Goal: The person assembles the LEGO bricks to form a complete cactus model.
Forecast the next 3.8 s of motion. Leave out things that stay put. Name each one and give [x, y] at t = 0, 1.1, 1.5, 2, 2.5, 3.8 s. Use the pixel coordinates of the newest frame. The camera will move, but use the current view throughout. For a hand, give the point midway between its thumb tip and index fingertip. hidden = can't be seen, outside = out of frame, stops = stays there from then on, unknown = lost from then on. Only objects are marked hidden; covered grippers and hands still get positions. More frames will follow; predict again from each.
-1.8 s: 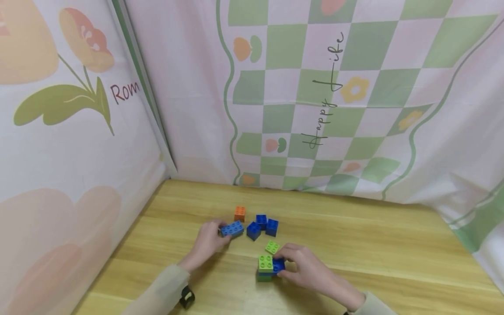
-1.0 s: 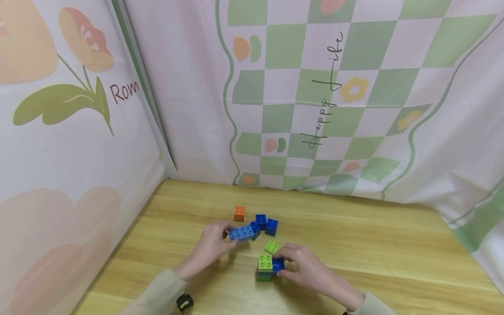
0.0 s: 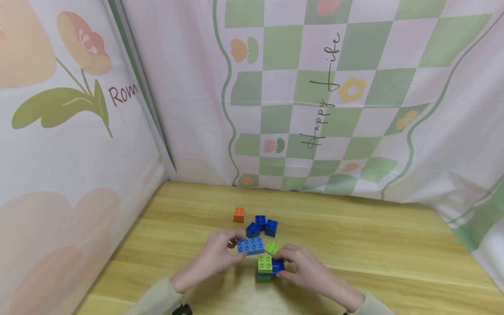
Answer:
light blue long LEGO brick: [250, 246] [256, 257] stops
left hand: [257, 247] [262, 257] [263, 259] [265, 260] stops

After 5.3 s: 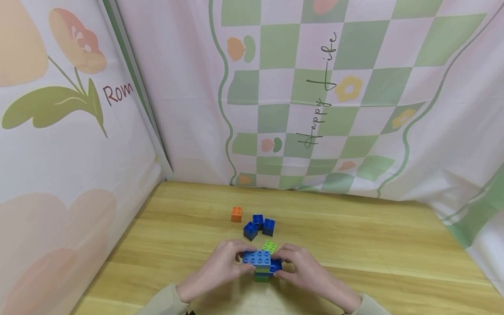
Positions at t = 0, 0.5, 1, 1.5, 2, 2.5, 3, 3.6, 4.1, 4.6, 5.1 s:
left hand: [268, 259] [267, 259] [267, 260] [268, 260] [267, 261] [265, 260] [261, 260] [253, 246] [255, 232] [261, 232] [262, 232]

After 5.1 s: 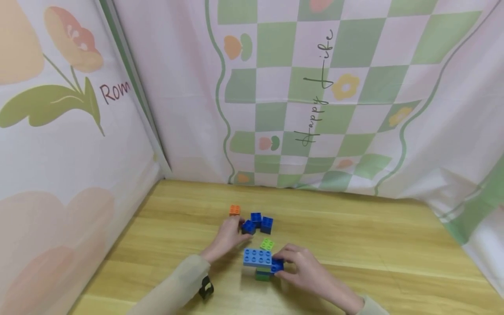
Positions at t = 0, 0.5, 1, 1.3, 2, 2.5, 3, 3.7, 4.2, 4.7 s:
dark blue square LEGO brick: [249, 227] [249, 227] [245, 228] [241, 228] [240, 233] [241, 234] [244, 240] [246, 248] stops
left hand: [260, 230] [260, 230] [257, 230] [253, 230] [252, 234] [253, 235] [256, 241] [257, 251] stops

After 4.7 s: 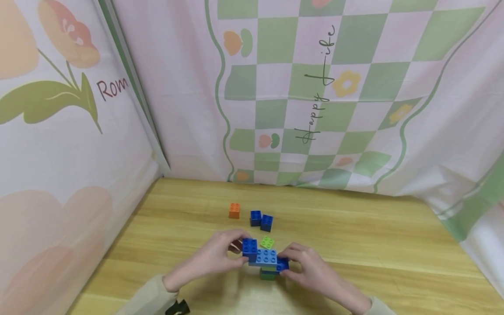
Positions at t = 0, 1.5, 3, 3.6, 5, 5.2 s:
left hand: [260, 252] [261, 252] [261, 253] [261, 253] [274, 262] [275, 262]
right hand: [289, 265] [281, 256] stops

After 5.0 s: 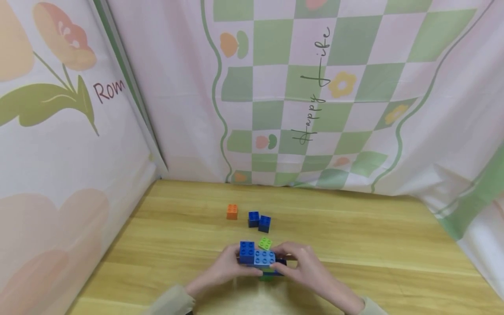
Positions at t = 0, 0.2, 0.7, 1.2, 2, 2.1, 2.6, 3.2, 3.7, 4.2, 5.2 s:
light blue long LEGO brick: [261, 259] [262, 259] [259, 259] [254, 260] [252, 259] [252, 259] [252, 259] [252, 259] [253, 258] stops
green and blue LEGO cactus base: [270, 272] [270, 272] [268, 271] [265, 272] [262, 271] [262, 271] [263, 271] [263, 271] [263, 271] [263, 270] [261, 267]
dark blue square LEGO brick: [247, 252] [247, 252] [244, 252] [239, 253] [237, 253] [236, 253] [237, 253] [237, 253] [238, 251] stops
small lime green LEGO plate: [265, 243] [265, 243] [265, 243] [265, 243] [265, 243] [265, 243] [265, 243] [265, 243] [266, 242] [268, 243] [275, 243]
right hand: [279, 259] [280, 259] [286, 251] [287, 245] [279, 244] [279, 245] [277, 247] [276, 247] [278, 246] [281, 247] [289, 246]

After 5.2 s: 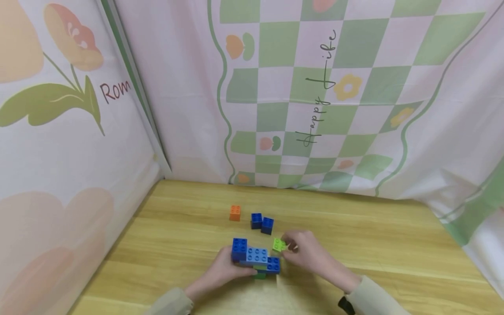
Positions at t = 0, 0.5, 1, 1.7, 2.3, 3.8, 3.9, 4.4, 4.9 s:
small lime green LEGO plate: [279, 245] [282, 249] [281, 257] [280, 262] stops
right hand: [292, 248] [294, 251] [293, 258] [292, 263] [292, 264] [292, 261] [292, 257] [289, 238] [286, 227]

